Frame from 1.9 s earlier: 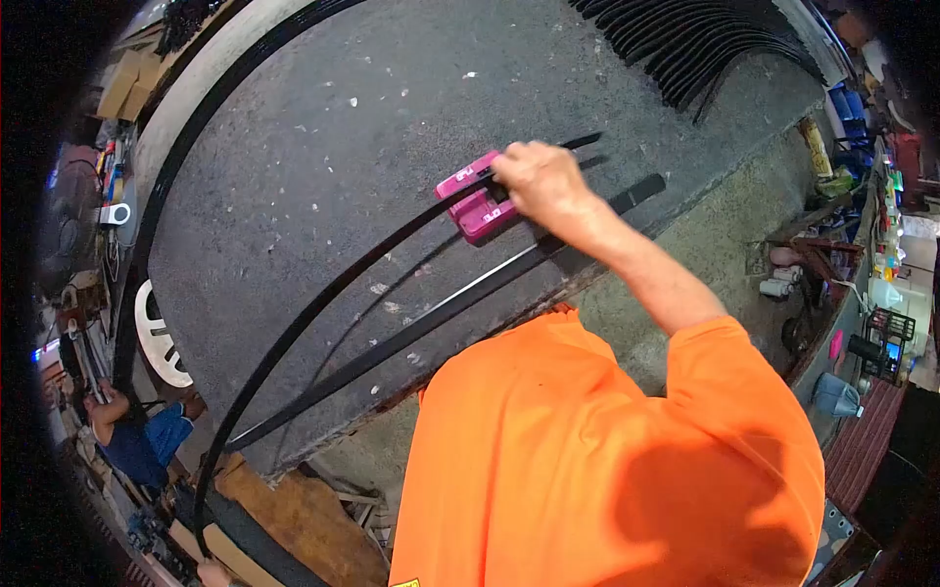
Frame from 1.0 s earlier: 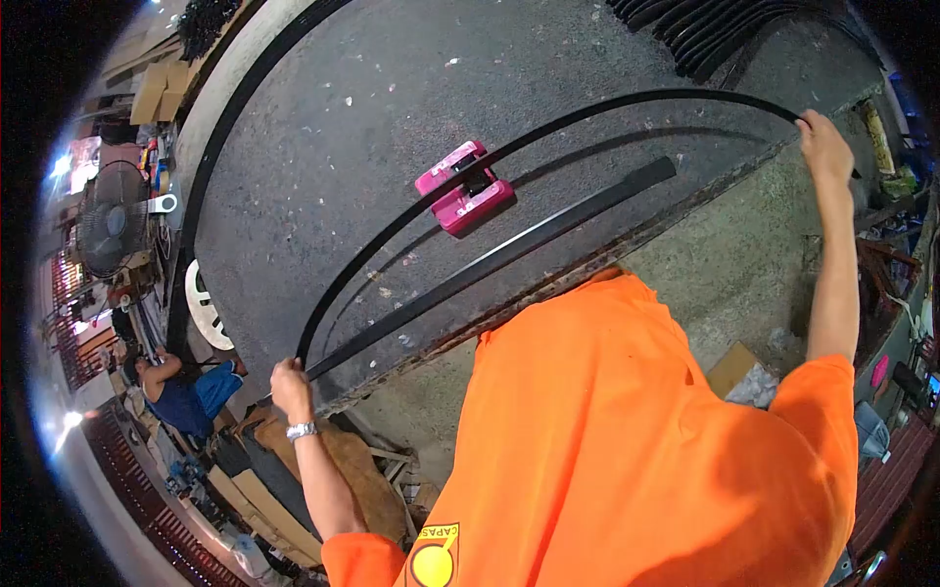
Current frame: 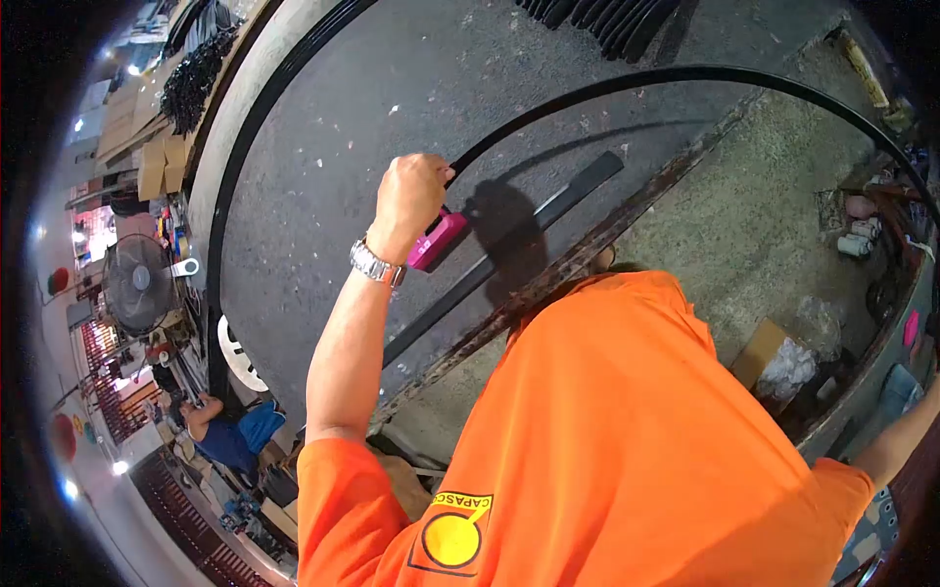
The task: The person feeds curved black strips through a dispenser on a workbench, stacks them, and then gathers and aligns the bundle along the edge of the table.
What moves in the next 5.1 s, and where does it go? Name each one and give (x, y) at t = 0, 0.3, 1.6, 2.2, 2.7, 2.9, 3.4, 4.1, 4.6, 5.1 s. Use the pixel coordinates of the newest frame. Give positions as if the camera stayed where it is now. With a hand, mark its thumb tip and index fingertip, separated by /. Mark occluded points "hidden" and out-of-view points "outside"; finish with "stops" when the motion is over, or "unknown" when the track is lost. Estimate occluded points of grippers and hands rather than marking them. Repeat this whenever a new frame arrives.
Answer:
long curved black strip: (656, 102) (703, 92) (442, 184) (420, 189) (428, 181) (415, 170) (399, 139) (422, 167) (408, 180) (408, 180)

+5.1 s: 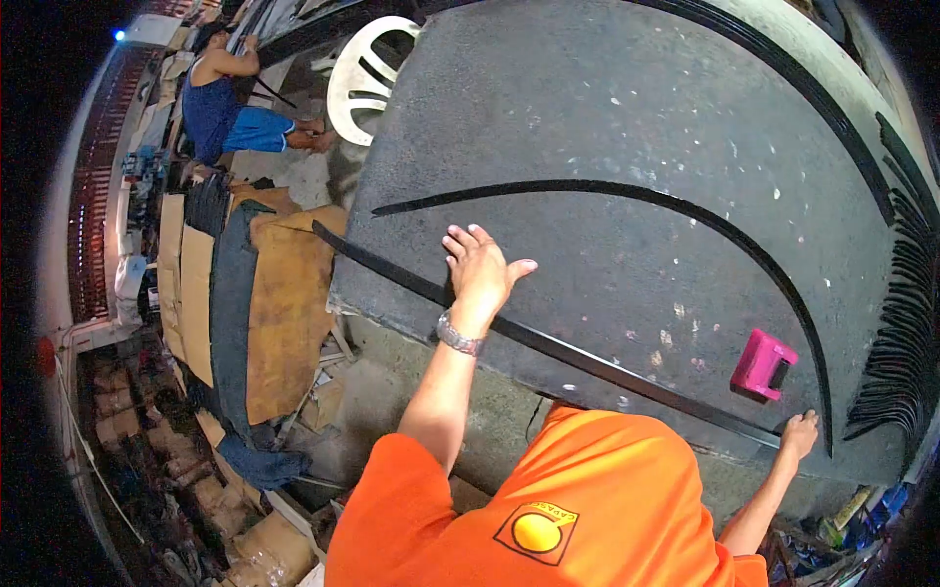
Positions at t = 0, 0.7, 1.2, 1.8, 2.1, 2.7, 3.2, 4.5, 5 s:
long curved black strip: (646, 195) (646, 195) (646, 195) (585, 185) (544, 173) (529, 154) (518, 154) (483, 149) (477, 151)
left hand: (529, 265)/(467, 227) (513, 256)/(462, 218) (529, 266)/(466, 227) (382, 221)/(363, 180) (384, 227)/(373, 193) (393, 228)/(384, 197) (393, 231)/(382, 202) (382, 231)/(366, 200) (381, 232)/(363, 200)
right hand: (799, 417)/(809, 411) (786, 417)/(794, 389) (778, 406)/(788, 371) (489, 278)/(492, 232) (457, 246)/(456, 200) (441, 245)/(439, 198) (435, 243)/(433, 195) (411, 259)/(397, 212) (411, 254)/(387, 217)

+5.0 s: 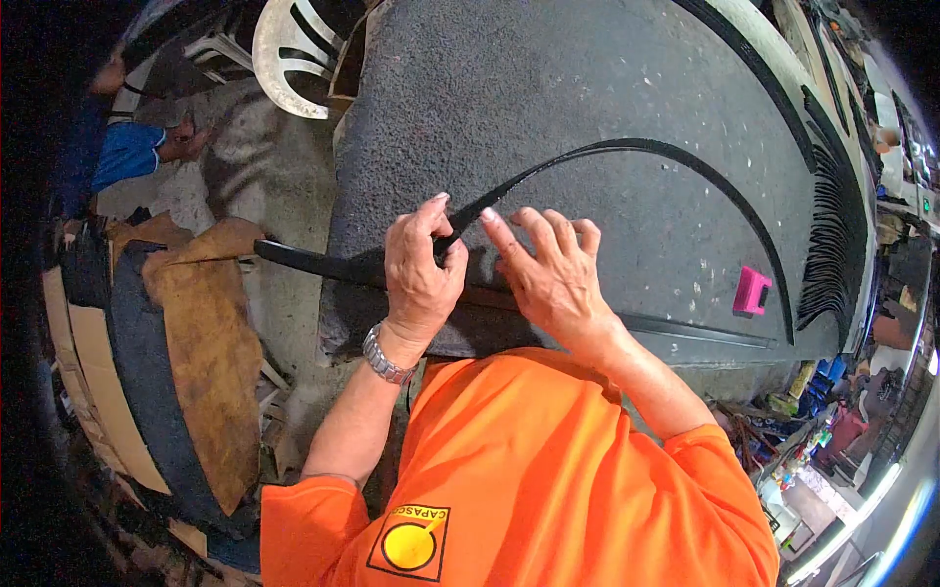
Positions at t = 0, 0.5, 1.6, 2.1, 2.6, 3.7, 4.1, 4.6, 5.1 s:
long curved black strip: (661, 148) (667, 150) (673, 158) (679, 157) (684, 165) (627, 143) (632, 134) (673, 186) (675, 68)
left hand: (448, 238)/(442, 195) (450, 237)/(443, 194) (428, 212)/(415, 163) (432, 216)/(417, 161) (504, 185)/(502, 121) (473, 182)/(503, 124) (499, 186)/(512, 124) (522, 127)/(542, 69) outside
right hand: (513, 263)/(488, 218) (527, 251)/(506, 201) (640, 246)/(647, 212) (602, 279)/(606, 273) (714, 314)/(713, 311) (784, 310)/(792, 287) (784, 310)/(792, 287) (786, 311)/(798, 288) (807, 196)/(815, 176)

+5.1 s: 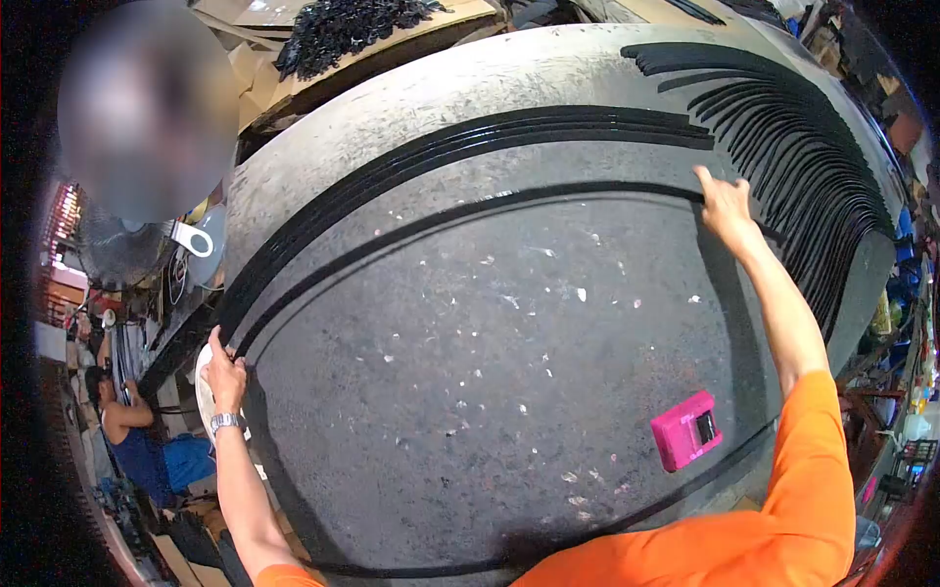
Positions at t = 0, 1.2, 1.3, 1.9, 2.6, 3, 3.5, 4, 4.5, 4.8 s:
long curved black strip: (492, 203) (451, 156) (451, 156) (451, 156) (451, 156) (451, 156) (451, 156) (451, 156) hidden hidden
long curved black strip: (566, 543) (566, 543) (566, 543) (566, 543) (566, 543) (566, 543) (566, 543) (652, 500) (620, 526) (616, 531)
left hand: (237, 364)/(216, 326) (287, 323)/(275, 313) (289, 323)/(278, 312) (238, 349)/(212, 339) outside unknown
right hand: (712, 206)/(700, 171) (672, 165)/(689, 161) (673, 164)/(690, 162) (687, 177)/(698, 165) (690, 293)/(694, 269) (725, 370)/(731, 348) (740, 415)/(739, 400) (763, 434)/(772, 410) (773, 428)/(777, 413) (773, 438)/(776, 428)

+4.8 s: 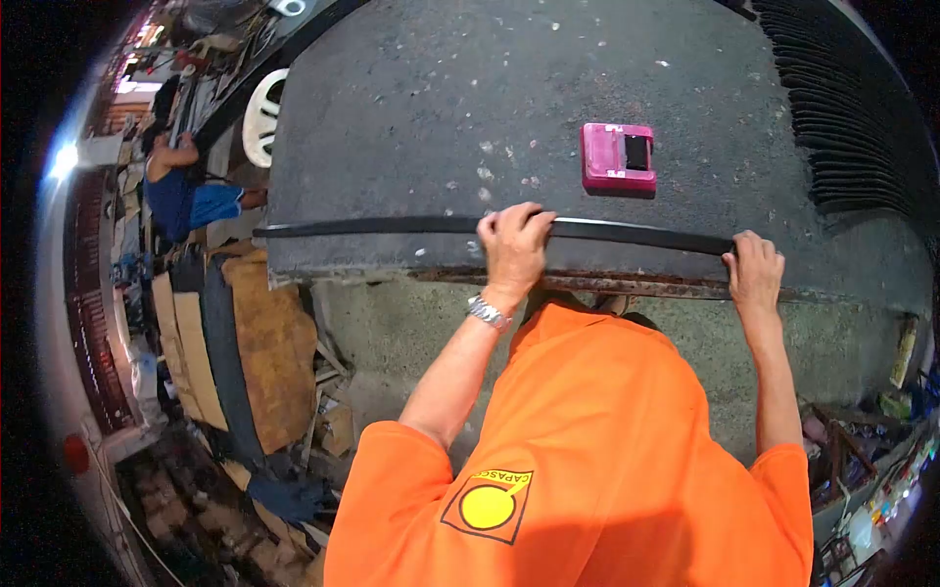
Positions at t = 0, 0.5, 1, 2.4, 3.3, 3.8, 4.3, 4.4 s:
long curved black strip: (507, 226) (465, 179) (447, 167) (755, 196) (835, 278) (803, 216) (375, 149) (334, 176)
left hand: (543, 229)/(546, 217) (474, 187)/(490, 167) (503, 155)/(524, 141) (626, 152)/(627, 139) (695, 159)/(687, 151) (521, 88)/(515, 82) (147, 309)/(144, 314) (165, 317)/(163, 323)
right hand: (731, 256)/(735, 237) (558, 180)/(558, 177) (540, 158)/(542, 155) (872, 304)/(873, 307) (897, 461)/(899, 463) (897, 439)/(903, 431) (582, 143)/(581, 138) (522, 137)/(524, 136)

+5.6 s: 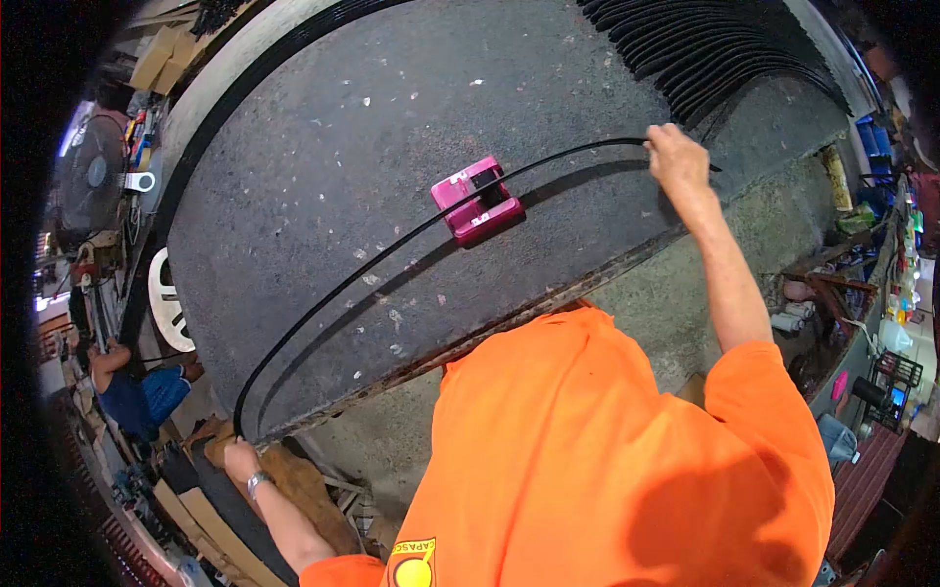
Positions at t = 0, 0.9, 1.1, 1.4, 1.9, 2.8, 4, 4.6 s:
long curved black strip: (433, 220) (622, 154) (672, 149) (724, 155) (753, 172) (778, 108) (750, 189) (739, 176)
left hand: (240, 436)/(238, 447) (339, 302)/(335, 299) (388, 261)/(387, 255) (469, 198)/(466, 196) (560, 157)/(557, 153) (591, 105)/(579, 110) (527, 127)/(520, 130) (367, 125)/(359, 124)
right hand: (649, 143)/(653, 139) (806, 202)/(810, 201) (829, 233)/(835, 229) (852, 277)/(855, 279) (883, 333)/(884, 340) (929, 373)/(933, 374) (924, 360)/(928, 361) (919, 326)/(923, 324)

